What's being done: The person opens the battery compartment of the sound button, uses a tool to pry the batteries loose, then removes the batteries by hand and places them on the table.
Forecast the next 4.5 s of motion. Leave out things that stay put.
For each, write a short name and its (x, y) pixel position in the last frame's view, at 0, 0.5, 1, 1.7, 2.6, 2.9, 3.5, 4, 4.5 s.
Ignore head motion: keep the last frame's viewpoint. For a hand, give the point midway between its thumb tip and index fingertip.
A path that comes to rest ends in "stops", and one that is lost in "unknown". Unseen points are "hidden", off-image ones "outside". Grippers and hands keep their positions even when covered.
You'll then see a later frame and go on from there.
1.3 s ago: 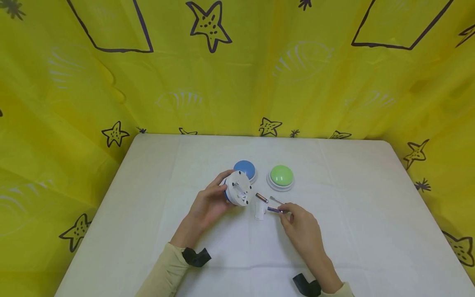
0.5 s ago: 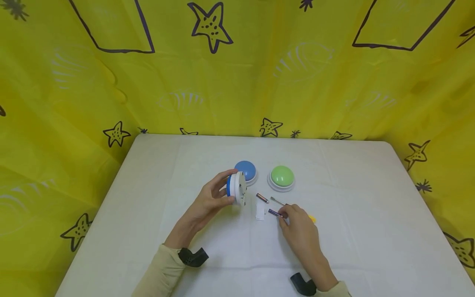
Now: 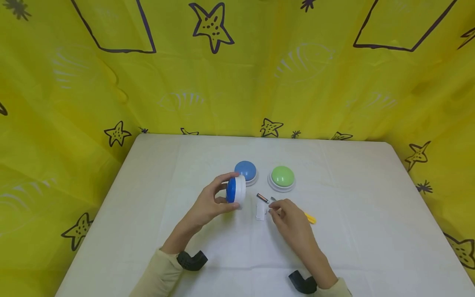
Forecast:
dark blue sound button: (235, 190) (232, 191) (221, 181) (210, 174) stops
white battery cover: hidden hidden hidden hidden hidden hidden hidden (253, 172) (247, 179)
left hand: (243, 190) (240, 191) (227, 182) (214, 173) (213, 172) (212, 171) (225, 168) (239, 171) (252, 176)
right hand: (274, 211) (258, 201) (252, 184) (246, 173) (242, 171) (242, 170) (251, 160) (259, 160) (260, 166)

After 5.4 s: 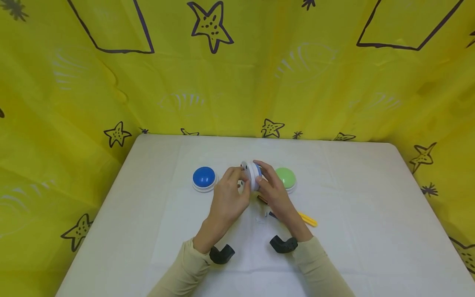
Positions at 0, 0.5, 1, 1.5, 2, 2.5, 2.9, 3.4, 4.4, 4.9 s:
light blue sound button: (252, 176) (252, 175) (253, 175) (252, 177) (253, 179) (262, 181) (273, 184) (296, 186) (330, 193) (340, 192)
white battery cover: (244, 179) (242, 178) (238, 181) (234, 180) (241, 180) (241, 187) (239, 190) (239, 193) stops
red battery: hidden hidden hidden (250, 177) (250, 179) (263, 182) (279, 185) (302, 187) (340, 195) (350, 195)
left hand: (252, 182) (252, 183) (249, 183) (243, 178) (238, 179) (237, 184) (237, 187) (236, 188) (287, 203) (314, 224)
right hand: (259, 169) (259, 170) (261, 169) (262, 170) (262, 172) (273, 173) (286, 174) (309, 177) (347, 185) (357, 186)

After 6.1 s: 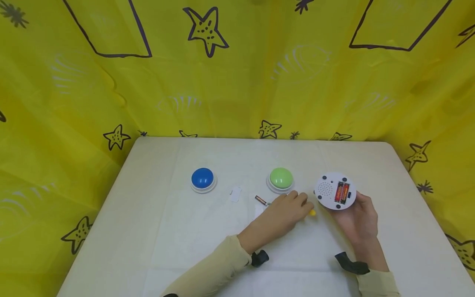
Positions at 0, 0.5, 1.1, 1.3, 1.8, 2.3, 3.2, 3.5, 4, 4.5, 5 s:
light blue sound button: (335, 191) (326, 192) (305, 189) (299, 186) (293, 184) (295, 183) (296, 183) (297, 182) (299, 181) (296, 183) (291, 188)
yellow-handled screwdriver: (309, 211) (291, 197) (277, 195) (277, 199) (274, 200) (274, 203) (274, 205) (275, 205) (275, 205) (272, 205) (267, 198)
red battery: (344, 193) (335, 193) (312, 190) (307, 187) (301, 185) (303, 184) (301, 185) (303, 184) (303, 184) (302, 185) (299, 188)
left hand: (309, 211) (298, 201) (280, 195) (279, 200) (277, 202) (276, 209) (273, 216) (274, 217) (273, 217) (269, 214) (260, 201)
right hand: (351, 184) (342, 185) (319, 181) (314, 178) (308, 175) (310, 175) (310, 176) (313, 176) (317, 178) (313, 178) (307, 181)

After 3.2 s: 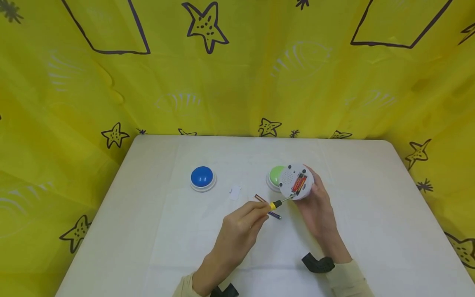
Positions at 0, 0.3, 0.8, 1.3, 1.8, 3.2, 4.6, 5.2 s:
light blue sound button: (296, 181) (297, 181) (299, 180) (296, 182) (291, 187) (280, 213) (283, 214) (286, 214)
yellow-handled screwdriver: (275, 205) (275, 205) (275, 204) (272, 205) (267, 198) (255, 190) (252, 188) (251, 188)
red battery: (301, 184) (303, 183) (304, 183) (302, 184) (300, 187) (287, 206) (289, 205) (291, 205)
left hand: (273, 215) (274, 216) (273, 216) (269, 213) (260, 200) (255, 190) (250, 185) (248, 186)
right hand: (311, 175) (314, 175) (317, 177) (313, 177) (307, 180) (291, 197) stops

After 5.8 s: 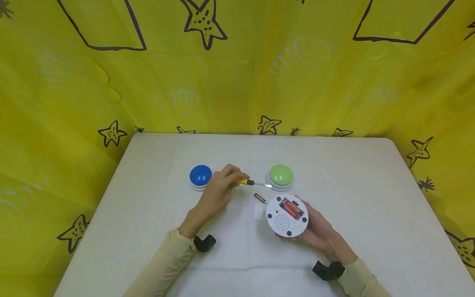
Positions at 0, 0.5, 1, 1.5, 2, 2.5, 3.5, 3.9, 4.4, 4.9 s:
light blue sound button: (287, 216) (288, 216) (288, 216) (287, 215) (281, 213) (275, 211) (267, 199) stops
yellow-handled screwdriver: (247, 181) (243, 192) (230, 202) (222, 209) (221, 210) (218, 210) (208, 210) stops
red battery: (293, 207) (295, 207) (295, 208) (293, 207) (288, 205) (282, 202) (269, 193) stops
left hand: (246, 182) (243, 193) (230, 204) (222, 209) (222, 210) (247, 200) (276, 196) stops
right hand: (294, 200) (295, 201) (295, 200) (294, 200) (289, 199) (282, 196) (270, 186) stops

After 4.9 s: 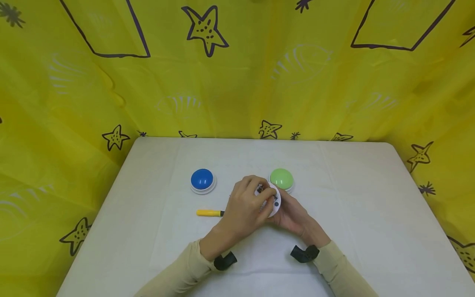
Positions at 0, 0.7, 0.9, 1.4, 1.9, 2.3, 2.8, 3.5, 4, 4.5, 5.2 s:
light blue sound button: (267, 200) (265, 206) (267, 206) (272, 205) (277, 207) (277, 209) stops
red battery: (269, 196) (270, 194) (265, 188) (251, 179) (248, 174) (246, 175) (244, 177) stops
left hand: (277, 197) (279, 195) (274, 190) (261, 182) (255, 176) (250, 176) (250, 180) (251, 177) (269, 199) (283, 211) (280, 206)
right hand: (270, 188) (268, 193) (272, 193) (283, 195) (288, 196) (289, 198) (288, 200) (290, 201) (289, 203) (288, 202) (283, 202)

